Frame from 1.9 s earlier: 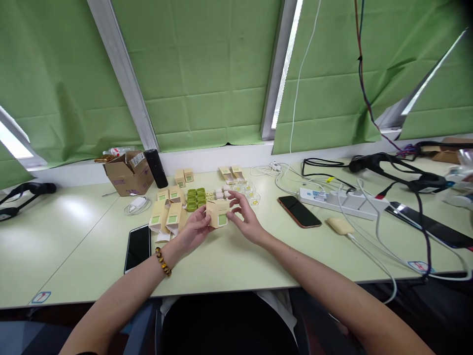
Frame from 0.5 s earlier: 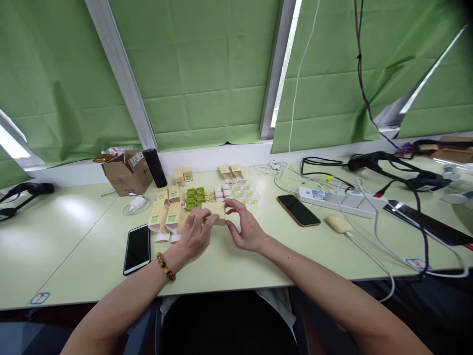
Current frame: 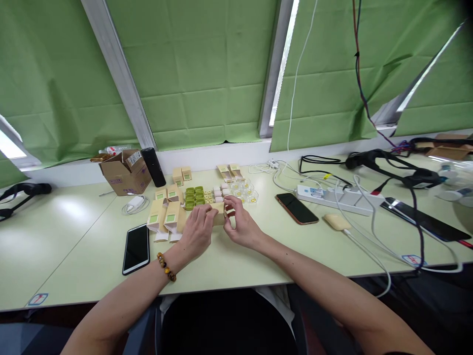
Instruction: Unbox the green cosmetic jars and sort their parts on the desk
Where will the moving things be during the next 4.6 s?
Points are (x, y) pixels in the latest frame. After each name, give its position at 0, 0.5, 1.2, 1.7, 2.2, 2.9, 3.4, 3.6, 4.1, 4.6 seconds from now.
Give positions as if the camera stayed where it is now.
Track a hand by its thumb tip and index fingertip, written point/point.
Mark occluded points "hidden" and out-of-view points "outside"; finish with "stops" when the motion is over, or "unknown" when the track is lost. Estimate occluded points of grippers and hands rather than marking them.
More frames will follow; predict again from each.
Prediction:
beige cardboard jar box: (217, 213) (216, 216) (218, 217) (218, 216) (216, 214) (219, 219) (206, 203) (199, 198) (207, 201) (219, 205)
green cosmetic jar shell: hidden hidden hidden hidden hidden hidden (230, 205) (227, 210) (226, 221) (226, 221)
clear plastic jar cover: hidden hidden hidden hidden hidden hidden (225, 208) (225, 215) (225, 226) (225, 226)
left hand: (208, 222)/(219, 212) (212, 228)/(212, 208) (215, 227)/(217, 207) (214, 226)/(215, 203) (213, 226)/(214, 203) (209, 227)/(224, 209) (198, 214)/(202, 192) (201, 209)/(194, 186) (199, 202)/(208, 194) (206, 208)/(211, 196)
right hand: (226, 221)/(223, 198) (230, 205)/(230, 194) (231, 213)/(218, 208) (228, 212)/(217, 207) (221, 221)/(215, 210) (223, 219)/(224, 222) (231, 198)/(235, 201) (228, 206)/(228, 208) (227, 210)/(224, 206) (227, 205)/(218, 206)

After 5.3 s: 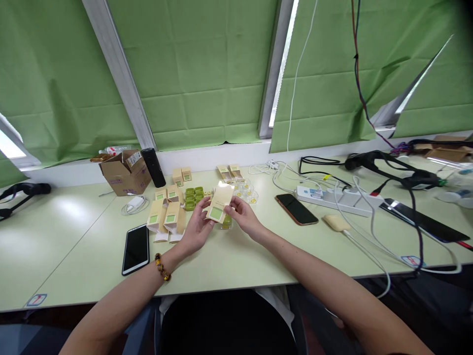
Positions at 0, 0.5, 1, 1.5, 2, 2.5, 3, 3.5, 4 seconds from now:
beige cardboard jar box: (220, 203) (219, 203) (218, 205) (220, 204) (219, 205) (220, 204) (219, 206) (221, 209) (223, 212)
left hand: (216, 219)/(211, 198) (215, 218)/(211, 199) (214, 223)/(211, 200) (216, 228)/(212, 200) (217, 220)/(213, 200) (219, 228)/(213, 200) (211, 218)/(216, 206) (221, 226)/(213, 206) (220, 220)/(218, 225)
right hand: (225, 206)/(223, 202) (224, 210)/(221, 202) (219, 220)/(218, 203) (222, 212)/(223, 199) (222, 214)/(224, 197) (226, 206)/(226, 195) (225, 211)/(222, 204) (224, 209)/(222, 204) (222, 213)/(224, 206)

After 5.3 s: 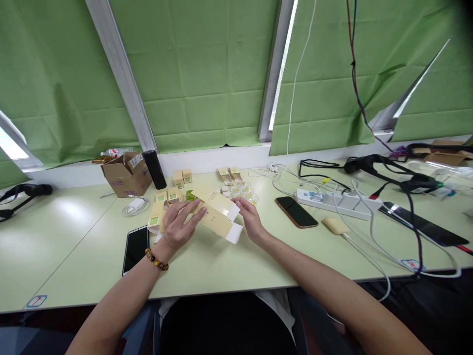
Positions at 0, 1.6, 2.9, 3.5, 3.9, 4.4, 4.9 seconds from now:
beige cardboard jar box: (217, 215) (213, 176) stops
green cosmetic jar shell: (226, 223) (226, 223) (217, 215) (216, 213) (222, 211) (220, 215) (217, 213)
clear plastic jar cover: hidden (225, 225) (217, 221) (215, 217) (217, 212) (213, 216) (209, 212)
left hand: (195, 214)/(205, 211) (214, 176)/(209, 174) (213, 224)/(214, 206) (214, 216)/(212, 206) (214, 215)/(221, 214) (213, 222)/(212, 210) (214, 219)/(212, 208)
right hand: (235, 201)/(231, 205) (230, 206)/(228, 207) (220, 225)/(221, 219) (219, 223)/(216, 213) (221, 219)/(221, 206) (221, 221)/(220, 203) (227, 217)/(223, 212)

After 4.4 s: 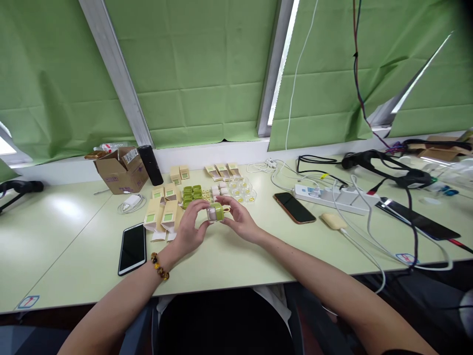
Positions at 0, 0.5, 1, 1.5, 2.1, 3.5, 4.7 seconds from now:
green cosmetic jar shell: (219, 212) (216, 210) (217, 217) (216, 213) (195, 209) (201, 213) (200, 211)
clear plastic jar cover: (211, 213) (207, 210) (212, 215) (216, 220) (216, 221) (247, 197) (255, 207)
white inner jar pot: (212, 213) (208, 209) hidden hidden (201, 210) (206, 216) (205, 214)
left hand: (211, 220)/(210, 206) (212, 217)/(210, 205) (220, 225)/(218, 213) (214, 215)/(212, 209) (193, 199)/(192, 206) (199, 203)/(198, 211) (198, 203)/(197, 210)
right hand: (219, 218)/(218, 200) (226, 213)/(222, 209) (220, 213)/(220, 214) (216, 221)/(217, 206) (218, 216)/(219, 207) (247, 189)/(251, 191) (261, 206)/(258, 208)

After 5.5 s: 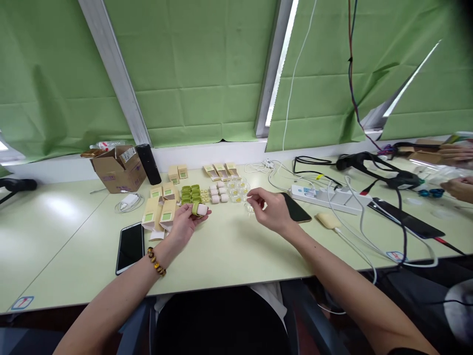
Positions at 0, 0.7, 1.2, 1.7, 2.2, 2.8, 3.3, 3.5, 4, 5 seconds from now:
green cosmetic jar shell: (196, 208) (191, 206) (197, 214) (197, 218) (205, 205) (203, 207) stops
white inner jar pot: (202, 209) (198, 205) (202, 215) (199, 221) (206, 202) (206, 206) stops
left hand: (195, 205)/(195, 206) (193, 203)/(192, 203) (200, 209)/(203, 212) (202, 213)/(204, 217) (199, 202)/(199, 201) (203, 206)/(203, 201) (203, 210)/(203, 200) (202, 212)/(205, 200) (201, 211)/(204, 200) (199, 208)/(202, 202)
right hand: (248, 200)/(247, 200) (206, 216)/(205, 199) (204, 223)/(200, 205) (201, 226)/(196, 212) (205, 210)/(204, 198) (208, 211)/(201, 201) stops

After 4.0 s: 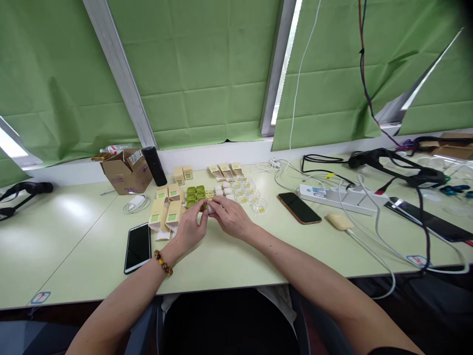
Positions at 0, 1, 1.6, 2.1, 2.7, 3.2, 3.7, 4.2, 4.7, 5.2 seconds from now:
white inner jar pot: (210, 209) (210, 208) (213, 202) (218, 198) (231, 189) (223, 193) (235, 200) (232, 205) (231, 205) hidden
left hand: (207, 211)/(209, 200) (205, 209)/(208, 203) (212, 212)/(207, 198) (211, 212)/(206, 199) (207, 207)/(201, 196) (205, 206)/(199, 195) (206, 207)/(199, 196) stops
right hand: (211, 212)/(205, 202) (210, 211)/(205, 201) (212, 208)/(213, 194) (219, 203)/(220, 193) (234, 186)/(227, 186) (220, 199)/(224, 189) (236, 202)/(234, 197) (235, 207)/(233, 204) (234, 205)/(232, 196) (212, 213)/(207, 195)

